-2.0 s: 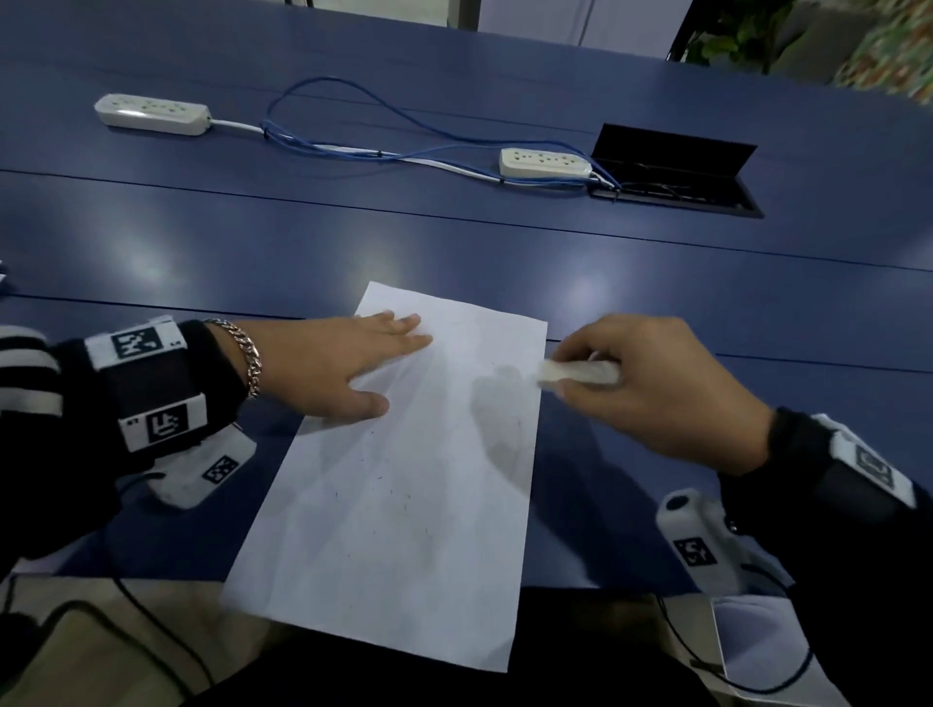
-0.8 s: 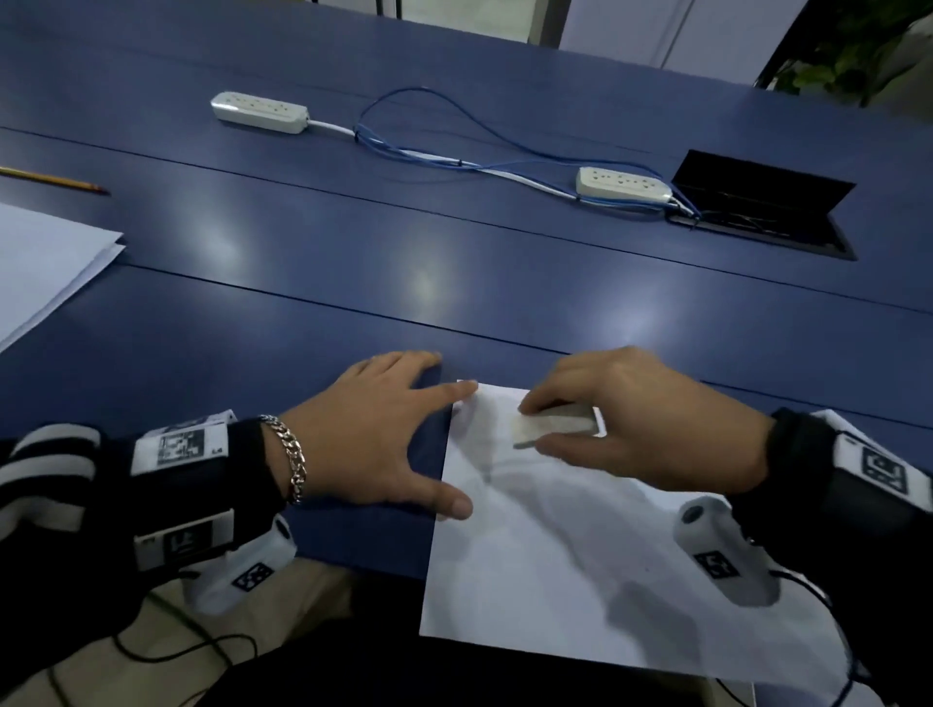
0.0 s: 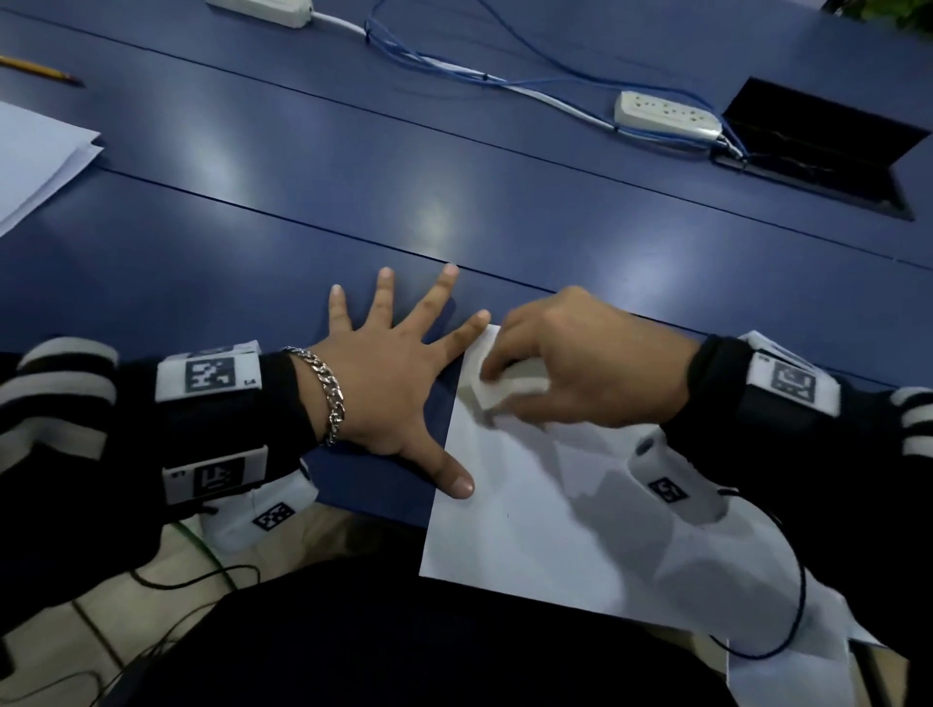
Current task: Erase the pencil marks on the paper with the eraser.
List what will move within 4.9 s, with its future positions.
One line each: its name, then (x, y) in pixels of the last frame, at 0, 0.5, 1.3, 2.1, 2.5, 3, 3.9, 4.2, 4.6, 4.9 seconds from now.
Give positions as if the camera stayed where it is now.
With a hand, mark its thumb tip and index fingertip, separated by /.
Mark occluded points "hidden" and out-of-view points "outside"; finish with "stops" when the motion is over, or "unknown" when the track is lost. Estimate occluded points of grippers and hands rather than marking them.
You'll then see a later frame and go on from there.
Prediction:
white sheet of paper: (630, 485) (635, 488) (629, 487) (633, 487) (636, 488) (577, 413) (503, 431) stops
white rectangular eraser: (512, 386) (529, 427) (501, 357) (502, 383) (564, 358) (698, 415) (618, 366) (620, 365) (618, 368) (641, 347)
left hand: (472, 493)/(485, 308) (473, 497)/(482, 309) (472, 459)/(486, 312) (472, 463)/(485, 314) (468, 459)/(485, 313) (536, 484)/(537, 370) (551, 471)/(589, 318) stops
right hand: (500, 412)/(487, 390) (522, 442)/(502, 418) (486, 376)/(477, 350) (494, 401)/(489, 382) (551, 377)/(541, 353) (675, 429)/(677, 412) (601, 373)/(602, 359) (604, 374)/(608, 362) (604, 377)/(608, 368) (625, 355)/(627, 339)

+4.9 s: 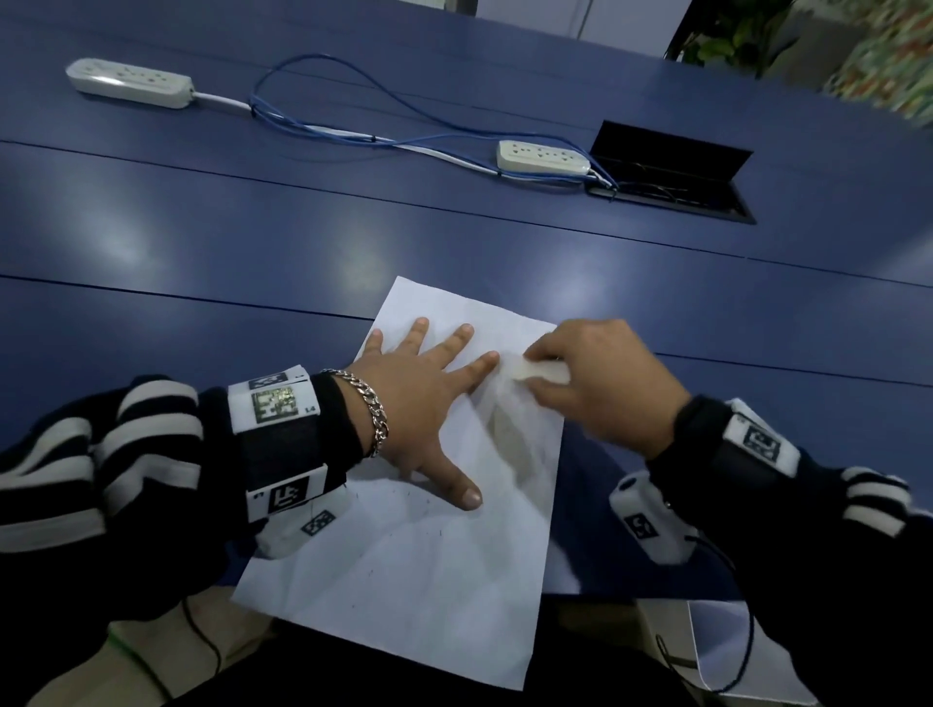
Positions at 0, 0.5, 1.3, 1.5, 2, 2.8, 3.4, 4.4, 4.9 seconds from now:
white rectangular eraser: (541, 370) (546, 411) (514, 400) (530, 355) (562, 333) (544, 330) (539, 348) (548, 339) (546, 351)
left hand: (479, 506)/(496, 346) (494, 483)/(488, 330) (494, 485)/(494, 326) (497, 485)/(496, 328) (517, 454)/(495, 328) (516, 454)/(509, 312) (516, 454)/(510, 313) (507, 457)/(513, 316) (505, 457)/(512, 314)
right hand: (527, 380)/(529, 365) (521, 424)/(526, 407) (508, 413)/(511, 412) (514, 368)/(514, 354) (549, 341)/(550, 327) (531, 340)/(532, 327) (530, 360)/(525, 346) (533, 349)/(532, 334) (532, 359)/(529, 347)

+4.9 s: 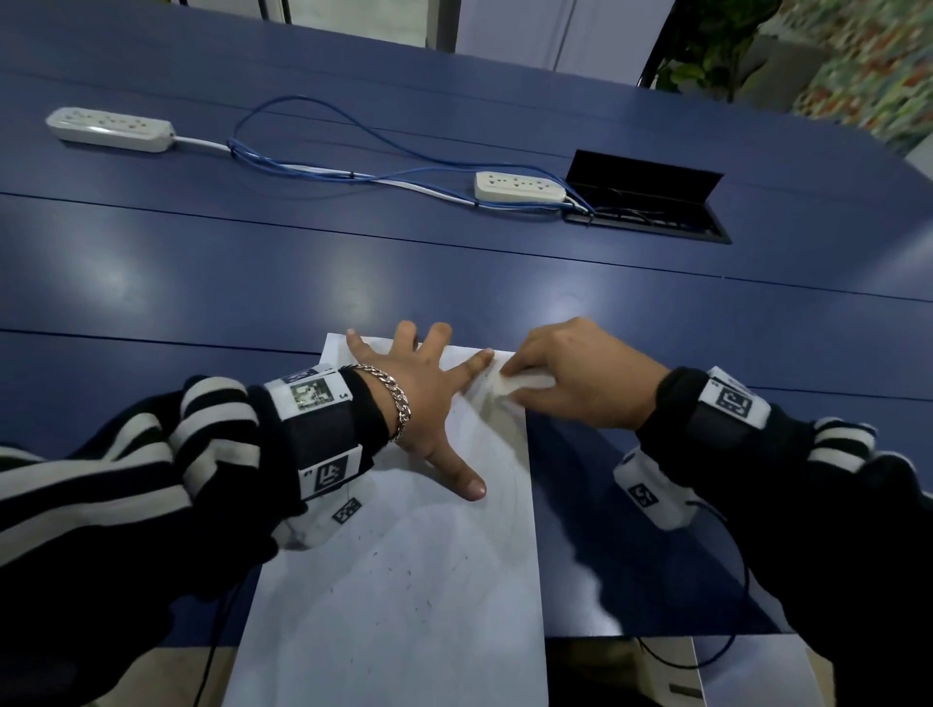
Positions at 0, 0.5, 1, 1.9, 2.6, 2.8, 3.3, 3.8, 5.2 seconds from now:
white sheet of paper: (408, 515) (399, 506) (400, 512) (402, 513) (462, 492) (488, 528) (488, 533) (487, 531) (505, 490)
white rectangular eraser: (523, 383) (558, 396) (503, 397) (541, 370) (571, 450) (577, 447) (452, 430) (457, 408) (505, 466)
left hand: (485, 495)/(489, 346) (458, 501)/(463, 334) (454, 520)/(471, 352) (458, 516)/(470, 350) (416, 435)/(400, 370) (415, 520)/(377, 458) (413, 545)/(404, 399) (416, 564)/(402, 398) (446, 601)/(416, 534)
right hand: (509, 393)/(507, 379) (542, 403)/(539, 388) (487, 413)/(486, 397) (517, 382)/(520, 367) (557, 464)/(556, 449) (565, 462)/(560, 443) (442, 442)/(440, 422) (449, 420)/(461, 414) (495, 480)/(491, 462)

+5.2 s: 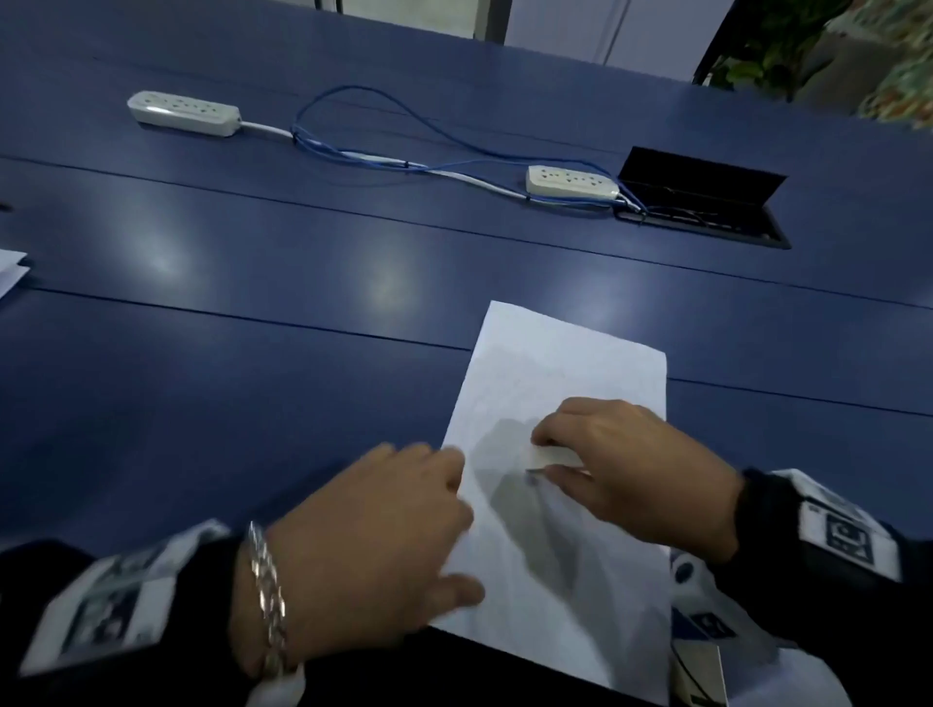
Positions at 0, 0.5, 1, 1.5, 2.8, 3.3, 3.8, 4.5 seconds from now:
white sheet of paper: (557, 481) (559, 476) (556, 477) (560, 480) (525, 439) (510, 429) (479, 458) (456, 473)
white rectangular eraser: (555, 458) (488, 444) (488, 488) (495, 498) (647, 538) (677, 494) (721, 514) (587, 525)
left hand: (497, 583)/(465, 517) (452, 574)/(473, 383) (452, 579)/(471, 381) (452, 582)/(471, 381) (501, 513)/(475, 385) (432, 518)/(468, 404) (470, 491)/(481, 418) (520, 582)/(541, 416)
right hand: (545, 471)/(540, 453) (474, 457)/(489, 450) (472, 499)/(491, 495) (482, 512)/(495, 507) (628, 557)/(619, 524) (651, 501)/(655, 482) (691, 521)/(698, 505) (567, 540)/(562, 506)

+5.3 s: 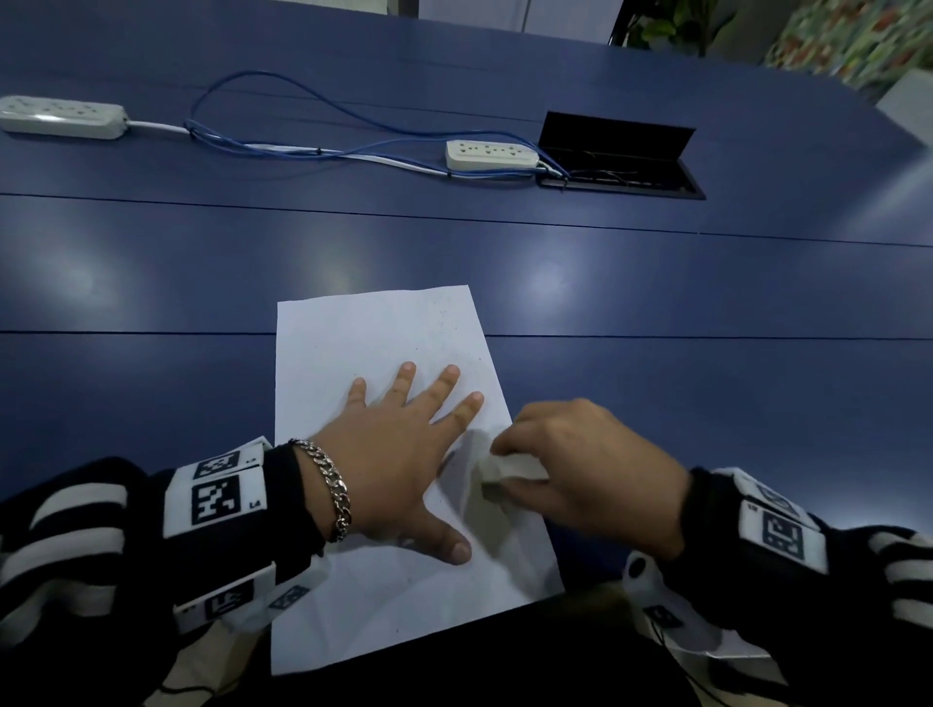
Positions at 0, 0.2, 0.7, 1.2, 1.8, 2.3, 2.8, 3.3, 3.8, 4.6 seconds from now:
white sheet of paper: (397, 458) (396, 459) (396, 454) (400, 451) (399, 449) (407, 449) (420, 449) (416, 453) stops
white rectangular eraser: (513, 468) (505, 508) (536, 462) (523, 434) (524, 432) (529, 481) (477, 374) (459, 369) (475, 343) (461, 420)
left hand: (471, 556)/(477, 389) (472, 562)/(478, 387) (467, 551)/(481, 388) (465, 536)/(487, 370) (464, 537)/(484, 366) (414, 518)/(456, 331) (418, 491)/(423, 344) (427, 468)/(434, 322) (427, 468)/(434, 321) (420, 504)/(436, 336)
right hand: (491, 483)/(506, 472) (494, 516)/(509, 518) (516, 483)/(509, 455) (499, 451)/(506, 433) (508, 451)/(511, 439) (519, 501)/(511, 476) (461, 388)/(462, 371) (443, 385)/(455, 373) (459, 358)/(464, 347) (451, 438)/(463, 433)

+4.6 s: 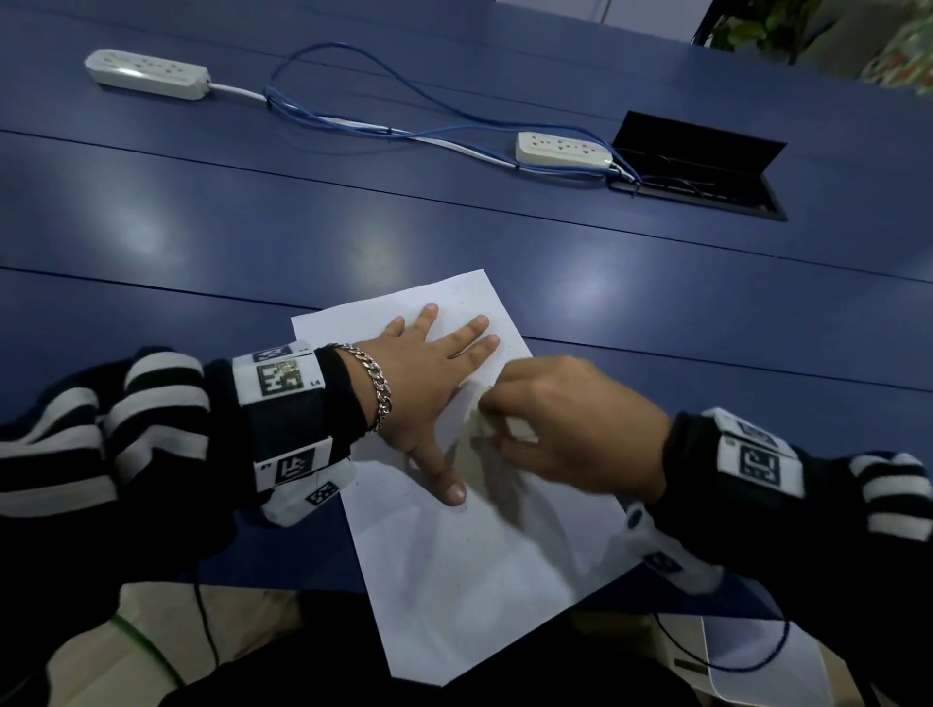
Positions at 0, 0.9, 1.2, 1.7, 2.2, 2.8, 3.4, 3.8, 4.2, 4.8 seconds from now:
white sheet of paper: (455, 452) (455, 451) (453, 451) (449, 449) (445, 435) stops
white rectangular eraser: (510, 424) (534, 420) (538, 393) (545, 389) (537, 464) (535, 448) (533, 447) (563, 421) (546, 453) (558, 412)
left hand: (457, 503)/(489, 333) (476, 520)/(504, 350) (474, 521)/(502, 351) (462, 510)/(505, 345) (470, 523)/(508, 351) (472, 527)/(508, 351) (473, 528)/(508, 351) (462, 528)/(515, 359) (498, 534)/(522, 358) (500, 535)/(519, 353)
right hand: (499, 442)/(511, 437) (512, 430)/(524, 421) (515, 407)/(524, 395) (530, 405)/(528, 385) (514, 485)/(531, 470) (517, 461)/(528, 449) (509, 461)/(523, 455) (542, 434)/(545, 416) (529, 471)/(541, 458) (540, 425)/(554, 418)

